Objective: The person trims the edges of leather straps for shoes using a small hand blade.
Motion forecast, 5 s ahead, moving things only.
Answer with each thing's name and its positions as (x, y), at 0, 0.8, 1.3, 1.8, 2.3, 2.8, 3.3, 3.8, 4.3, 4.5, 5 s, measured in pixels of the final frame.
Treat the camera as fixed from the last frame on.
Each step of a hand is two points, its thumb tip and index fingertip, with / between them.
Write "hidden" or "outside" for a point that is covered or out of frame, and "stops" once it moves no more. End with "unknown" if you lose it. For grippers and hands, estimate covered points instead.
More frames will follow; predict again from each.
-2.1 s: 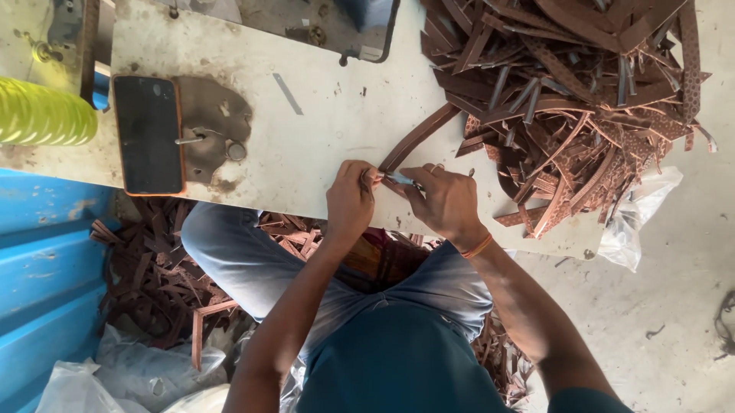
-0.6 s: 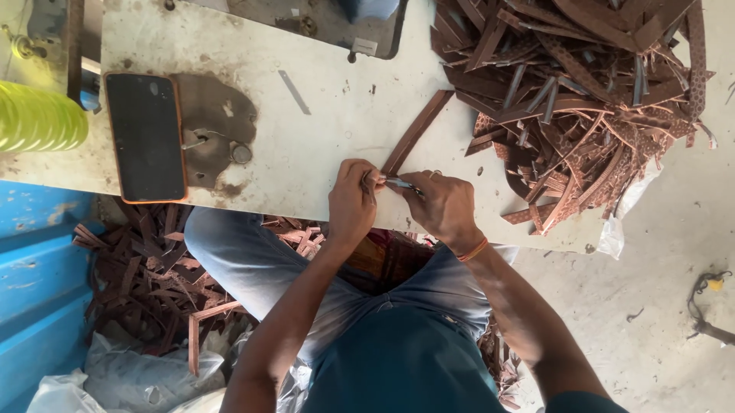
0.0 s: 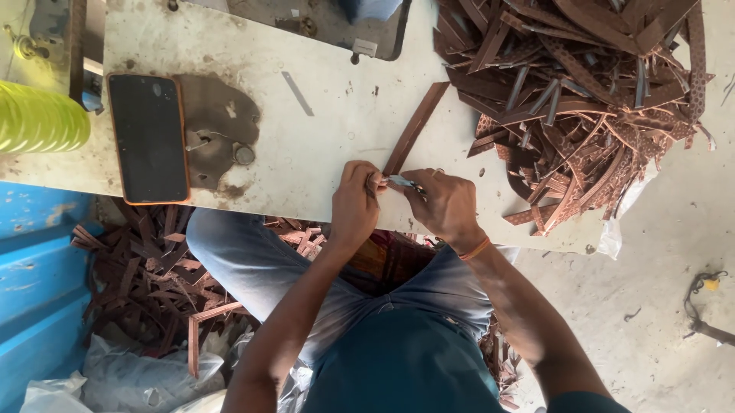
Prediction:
small metal thread snips: (404, 182) (399, 186) (396, 184) (396, 178) (408, 187) (536, 177) (615, 113) (463, 244) (473, 208) (445, 201) (428, 215)
brown V-shaped leather strap: hidden hidden hidden hidden hidden hidden hidden (468, 183) (415, 177) (404, 171) (425, 165)
left hand: (377, 172)/(379, 177) (364, 181)/(365, 177) (365, 174)/(368, 178) (366, 178)/(370, 178) (366, 251)/(367, 256) (369, 242)/(370, 239) (383, 242)/(383, 240) (422, 229)/(427, 213) (400, 189)/(388, 185) (377, 174)/(373, 162) (392, 209)/(394, 185)
right hand: (400, 184)/(405, 176) (397, 188)/(401, 181) (396, 187)/(399, 182) (395, 181)/(397, 177) (398, 195)/(405, 178) (561, 188)/(543, 164) (626, 102)/(632, 93) (455, 240)/(451, 224) (459, 204)/(464, 185) (436, 202)/(440, 182) (414, 215)/(415, 201)

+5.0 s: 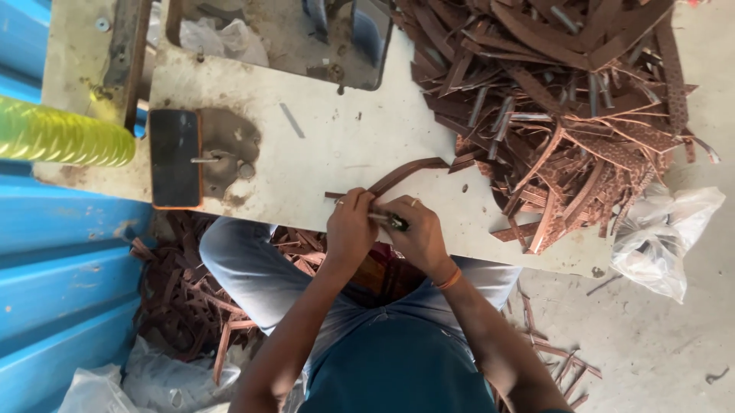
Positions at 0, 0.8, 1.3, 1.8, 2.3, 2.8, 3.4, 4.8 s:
small metal thread snips: (389, 220) (396, 204) (387, 203) (391, 201) (391, 199) (385, 197) (385, 190) (381, 199)
left hand: (371, 218)/(370, 196) (375, 195)/(376, 197) (381, 201)/(372, 197) (372, 192)/(370, 192) (367, 191)/(367, 189) (364, 187)/(364, 188) (361, 191)/(365, 186) (357, 190)/(353, 192)
right hand: (375, 220)/(378, 207) (395, 209)/(400, 199) (381, 208)/(390, 203) (389, 204)/(396, 197) (390, 203)/(397, 195) (387, 200)/(392, 199) (388, 193)/(392, 193) (378, 202)/(391, 197)

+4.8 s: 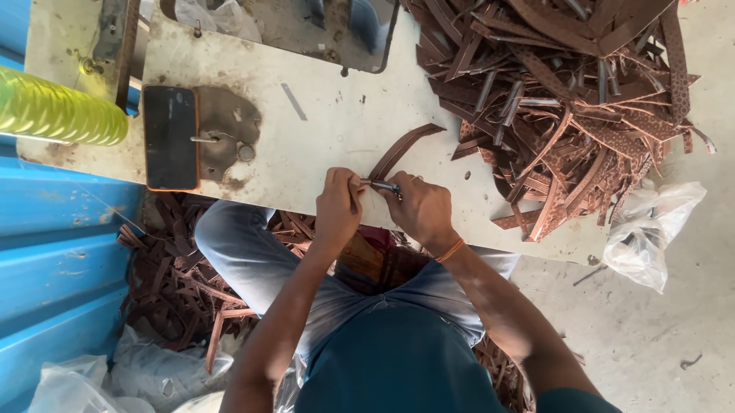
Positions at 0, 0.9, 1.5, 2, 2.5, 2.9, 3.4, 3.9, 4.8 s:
small metal thread snips: (385, 186) (383, 180) (385, 186) (385, 183) (385, 200) (380, 190) (389, 196) (399, 223) (414, 242)
brown V-shaped leather strap: (392, 156) (394, 154) (397, 161) (400, 157) (392, 162) (397, 161) (395, 160) (402, 187) hidden
left hand: (359, 178)/(355, 181) (353, 177)/(353, 178) (349, 174)/(353, 182) (350, 176)/(353, 181) (334, 180)/(342, 179) (340, 181)/(348, 180) (338, 181)/(347, 179) (336, 262)/(339, 269) (402, 231)/(405, 239)
right hand: (381, 189)/(394, 184) (384, 181)/(396, 184) (380, 190)/(392, 185) (377, 187)/(394, 183) (374, 202)/(391, 189) (374, 194)/(384, 184) (377, 199)/(402, 180) (382, 223)/(386, 210) (550, 143)/(585, 137)

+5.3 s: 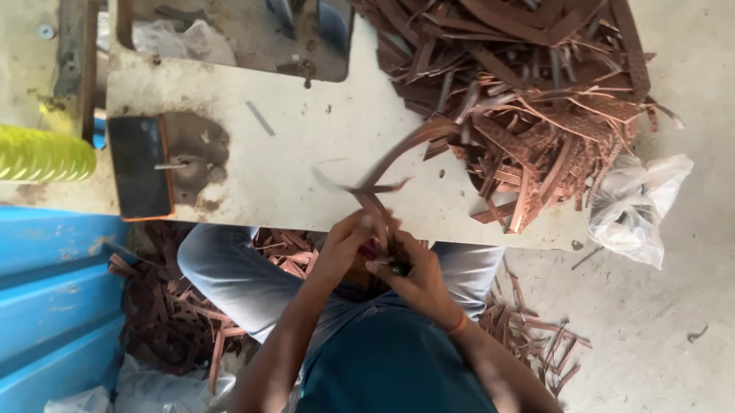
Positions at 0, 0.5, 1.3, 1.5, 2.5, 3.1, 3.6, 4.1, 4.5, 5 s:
small metal thread snips: (394, 265) (425, 242) (399, 201) (388, 200) (405, 220) (396, 204) (399, 210) (374, 203) stops
brown V-shaped leather strap: (379, 172) (350, 190) (334, 179) (352, 179) (373, 181) (372, 169) stops
left hand: (367, 215)/(385, 224) (331, 209)/(345, 207) (333, 203)/(343, 204) (352, 206)/(341, 217) (360, 202)/(355, 195) (360, 197)/(360, 195) (355, 193)/(356, 195) (357, 193)/(356, 195) stops
right hand: (375, 262)/(384, 235) (401, 241)/(402, 217) (381, 208)/(378, 203) (376, 203)/(380, 184) (389, 214)/(388, 204) (390, 206)/(392, 197) (380, 206)/(388, 188) (380, 206)/(382, 198) (379, 206)/(380, 198) (373, 202)/(376, 197)

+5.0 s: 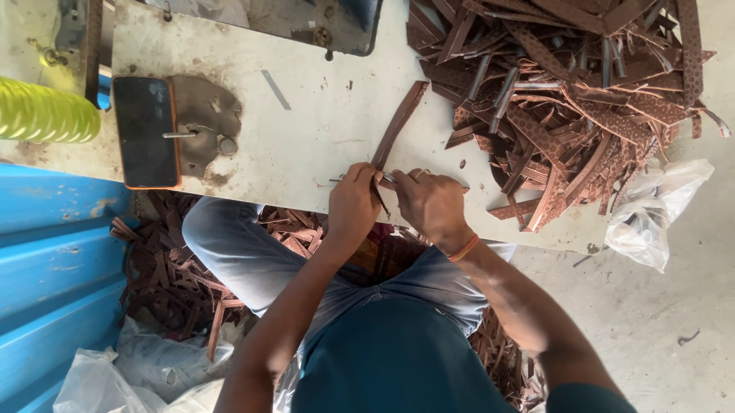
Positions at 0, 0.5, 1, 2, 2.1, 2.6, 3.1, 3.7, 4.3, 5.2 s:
small metal thread snips: (389, 179) (394, 177) (386, 175) (392, 179) (391, 180) (379, 178) (380, 181) (381, 183) (382, 177) (503, 107)
left hand: (379, 174)/(374, 177) (368, 169)/(370, 169) (366, 170)/(369, 169) (361, 172)/(361, 176) (359, 176)/(358, 177) (349, 169)/(353, 173) (348, 167)/(355, 172) (342, 167)/(350, 169) (320, 169)/(338, 171) (349, 228)/(351, 227)
right hand: (391, 181)/(394, 175) (397, 182)/(401, 173) (391, 176)/(391, 174) (391, 187)/(392, 174) (389, 187)/(390, 173) (384, 180)/(382, 175) (382, 185)/(380, 177) (381, 185)/(382, 177) (383, 183)/(383, 174) (528, 99)/(523, 86)

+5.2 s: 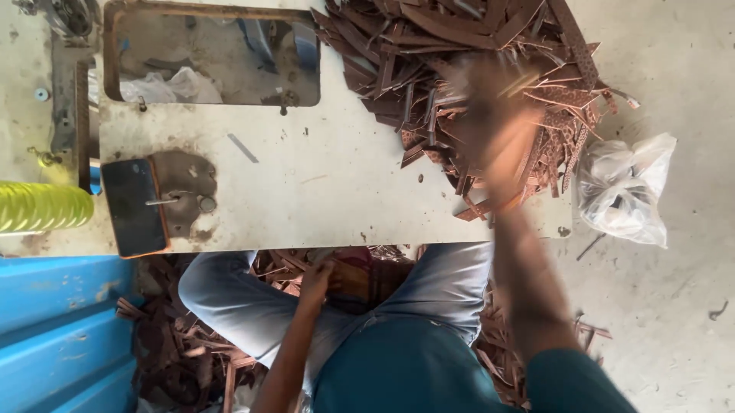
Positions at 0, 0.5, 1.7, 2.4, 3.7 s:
small metal thread snips: (429, 122) (488, 65) (408, 174) (399, 180) (364, 206)
brown V-shaped leather strap: hidden hidden (336, 179) (323, 192) (351, 177)
left hand: (334, 261)/(337, 261) (331, 260)/(329, 260) (363, 290)/(362, 290) (314, 204)/(315, 206) (338, 199)/(334, 200)
right hand: (447, 112)/(439, 102) (486, 57)/(493, 42) (397, 184)/(377, 174) (379, 174)/(378, 164) (352, 210)/(358, 192)

